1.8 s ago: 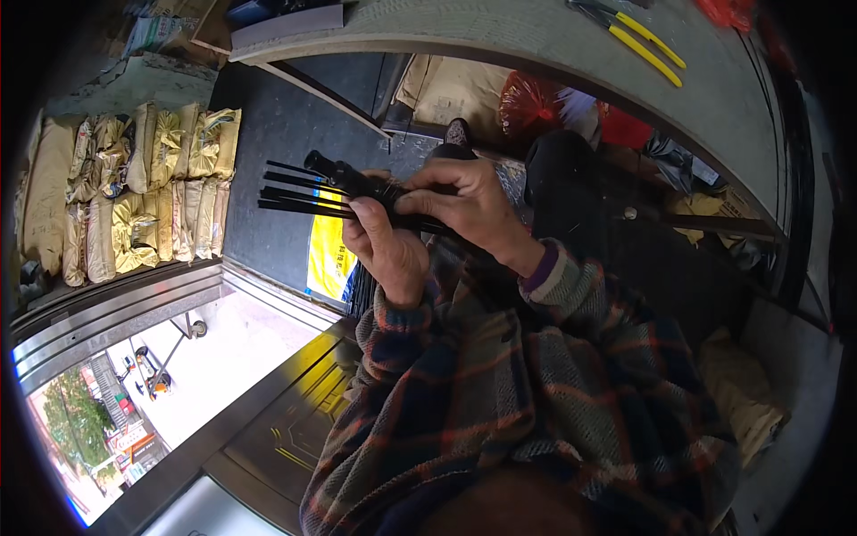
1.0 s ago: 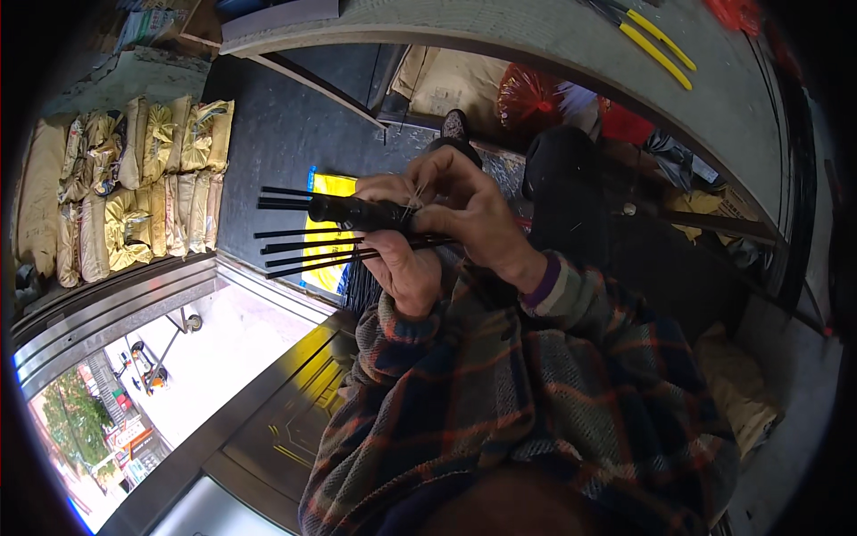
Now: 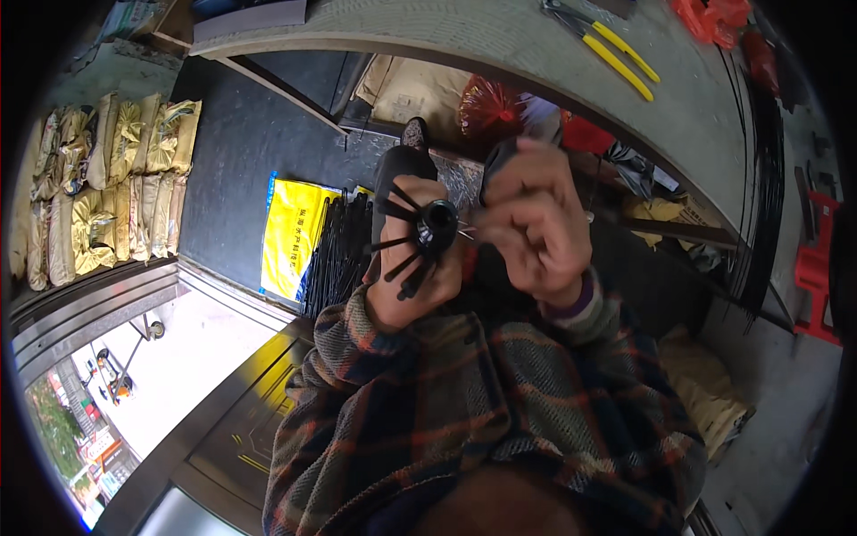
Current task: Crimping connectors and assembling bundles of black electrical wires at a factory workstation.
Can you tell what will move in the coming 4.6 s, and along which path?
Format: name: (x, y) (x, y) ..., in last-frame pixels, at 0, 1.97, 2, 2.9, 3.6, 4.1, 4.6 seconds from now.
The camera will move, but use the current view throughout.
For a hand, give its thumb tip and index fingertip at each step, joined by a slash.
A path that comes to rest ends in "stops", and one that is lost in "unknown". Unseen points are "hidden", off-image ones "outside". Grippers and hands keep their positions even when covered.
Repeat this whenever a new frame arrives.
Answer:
yellow-handled end-cutting pliers: (593, 35) (493, 179) (497, 179) (516, 280) (519, 295) (503, 229) (480, 205)
black rod bundle with tubular connector: (431, 230) (404, 213) (404, 211) (420, 283) (431, 286) (412, 246) (366, 249)
left hand: (444, 229)/(449, 208) (434, 221)/(421, 204) (433, 220)/(419, 202) (459, 319)/(464, 249) (459, 319)/(482, 257) (468, 276)/(452, 217) (441, 260)/(387, 167)
right hand: (471, 215)/(487, 205) (530, 147)/(519, 135) (530, 151)/(515, 134) (552, 319)/(523, 240) (584, 324)/(542, 259) (549, 245)/(527, 213) (456, 248)/(455, 218)

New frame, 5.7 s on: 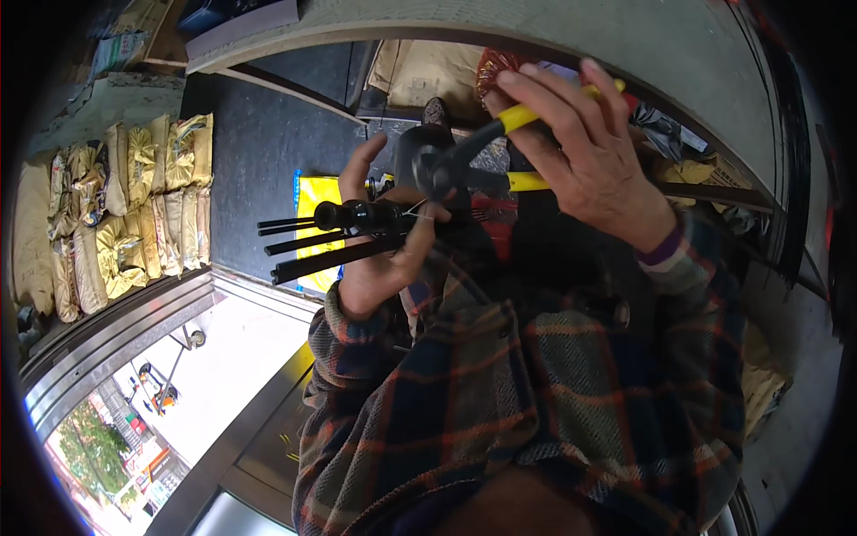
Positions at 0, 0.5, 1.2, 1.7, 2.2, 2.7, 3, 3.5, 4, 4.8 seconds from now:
yellow-handled end-cutting pliers: (502, 147) (498, 172) (500, 207) (543, 258) (504, 187) (538, 209) (469, 245) (485, 173) (484, 181) outside
black rod bundle with tubular connector: (375, 221) (375, 226) (380, 238) (412, 266) (384, 226) (391, 192) (379, 168) (356, 189) (346, 189) (413, 158)
left hand: (431, 211)/(375, 141) (438, 213)/(384, 139) (440, 225)/(384, 146) (461, 303)/(472, 214) (446, 238)/(435, 192) (360, 223)/(446, 172) (336, 193)/(428, 167) (333, 210)/(394, 169) (320, 213)/(387, 171) (401, 156)/(446, 146)
right hand: (523, 147)/(504, 112) (503, 150)/(478, 128) (533, 214)/(521, 182) (575, 283)/(547, 221) (563, 184)/(534, 164) (577, 254)/(568, 239) (501, 269)/(484, 283) (529, 197)/(479, 150) (501, 200)/(466, 158) outside

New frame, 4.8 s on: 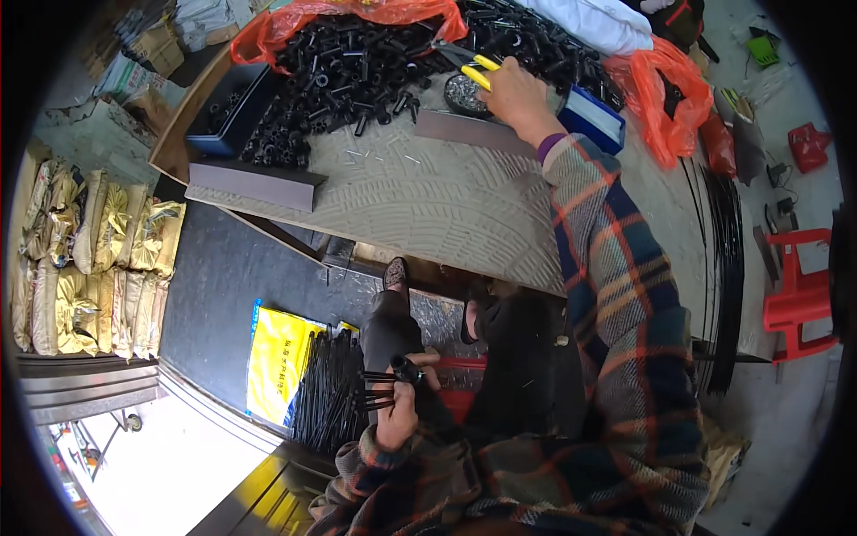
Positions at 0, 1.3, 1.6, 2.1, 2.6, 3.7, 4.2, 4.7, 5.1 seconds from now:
yellow-handled end-cutting pliers: (470, 64) (472, 55) (476, 57) (512, 425) (511, 461) (489, 422) (481, 419) (465, 413) (493, 449)
black rod bundle with tubular connector: (406, 375) (372, 373) (372, 428) (412, 470) (423, 490) (394, 450) (390, 442) (378, 442) (387, 462)
left hand: (400, 379)/(430, 360) (355, 382)/(391, 337) (357, 440)/(388, 389) (400, 505)/(432, 442) (422, 519)/(437, 460) (387, 483)/(417, 427) (387, 471)/(407, 411) (381, 460)/(408, 409) (379, 489)/(415, 436)
right hand: (482, 95)/(487, 81) (477, 83)/(484, 70) (485, 84)/(485, 68) (453, 474)/(452, 454) (453, 489)/(454, 475) (518, 400)/(505, 395) (513, 393)/(488, 375) (499, 402)/(475, 398) (527, 446)/(516, 446)

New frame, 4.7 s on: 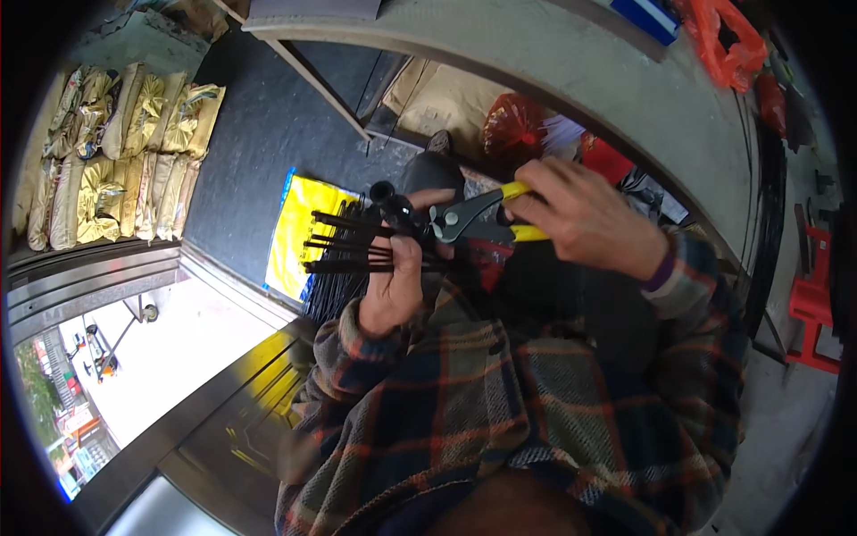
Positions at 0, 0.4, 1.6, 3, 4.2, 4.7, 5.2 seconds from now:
yellow-handled end-cutting pliers: (506, 212) (539, 235) (601, 59) stops
black rod bundle with tubular connector: (402, 221) (408, 241) (542, 187) hidden hidden hidden hidden
black rod bundle with wire loop and round cap: hidden hidden hidden (517, 268) (491, 126) (540, 155) (545, 157)
left hand: (402, 230)/(442, 196) (392, 263)/(446, 226) (422, 160)/(421, 144) (519, 288)/(535, 263) (525, 161)/(508, 124) (560, 176)/(544, 150) (539, 188)/(534, 153)
right hand: (542, 217)/(517, 202) (575, 255)/(562, 251) (651, 252)/(615, 157) (525, 278)/(555, 239) (517, 110)/(509, 68) (576, 163)/(581, 135) (567, 158)/(575, 138)

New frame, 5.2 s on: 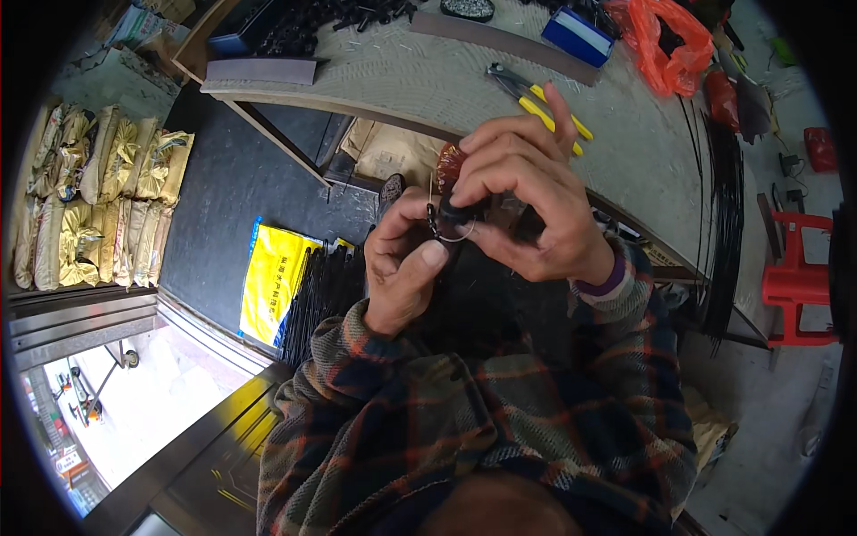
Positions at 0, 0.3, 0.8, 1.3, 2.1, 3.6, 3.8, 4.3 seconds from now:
black rod bundle with wire loop and round cap: (449, 217) (447, 231) (420, 267) (391, 265) (373, 289) (363, 286) (378, 292) (394, 304)
left hand: (446, 246)/(441, 213) (454, 255)/(439, 203) (416, 292)/(411, 247) (387, 286)/(376, 257) (371, 307)/(370, 278) (379, 294)/(356, 242) (392, 302)/(379, 246) (429, 327)/(424, 285)
right hand: (470, 215)/(470, 199) (459, 239)/(463, 222) (447, 279)/(446, 252) (399, 291)/(411, 269) (398, 318)/(401, 283) (407, 280)/(399, 257) (403, 279)/(394, 264) (413, 289)/(399, 277)

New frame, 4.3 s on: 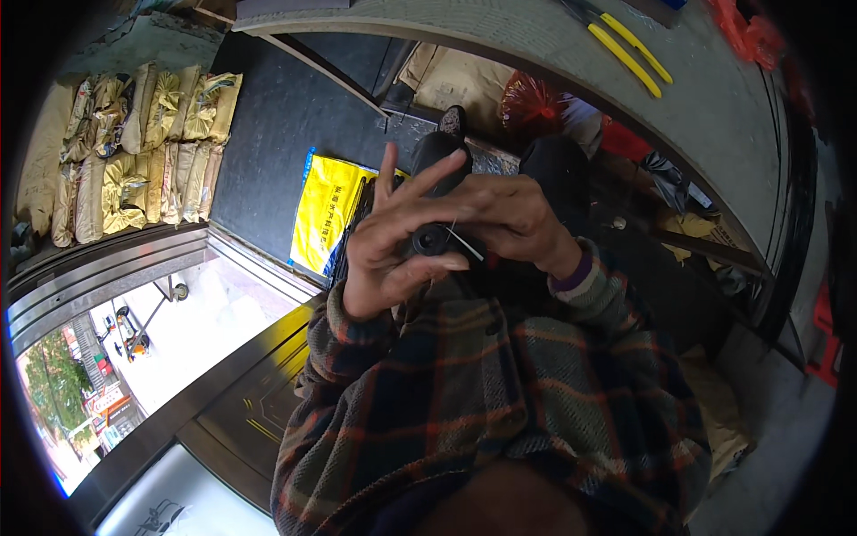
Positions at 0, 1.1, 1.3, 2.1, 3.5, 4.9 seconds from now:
yellow-handled end-cutting pliers: (599, 24) (599, 24) (599, 24) (596, 15) (539, 222) (521, 203)
black rod bundle with wire loop and round cap: (431, 240) (408, 204) (433, 197) (387, 194) (442, 246) (428, 209)
left hand: (469, 270)/(467, 219) (431, 211)/(432, 183) (462, 207)/(452, 179) (365, 214)/(429, 190) (489, 289)/(484, 211) (450, 227)/(455, 175)
right hand: (457, 224)/(439, 209) (443, 227)/(457, 206) (482, 207)/(495, 199) (604, 46)/(616, 44) (578, 222)/(566, 198) (548, 224)/(539, 191)

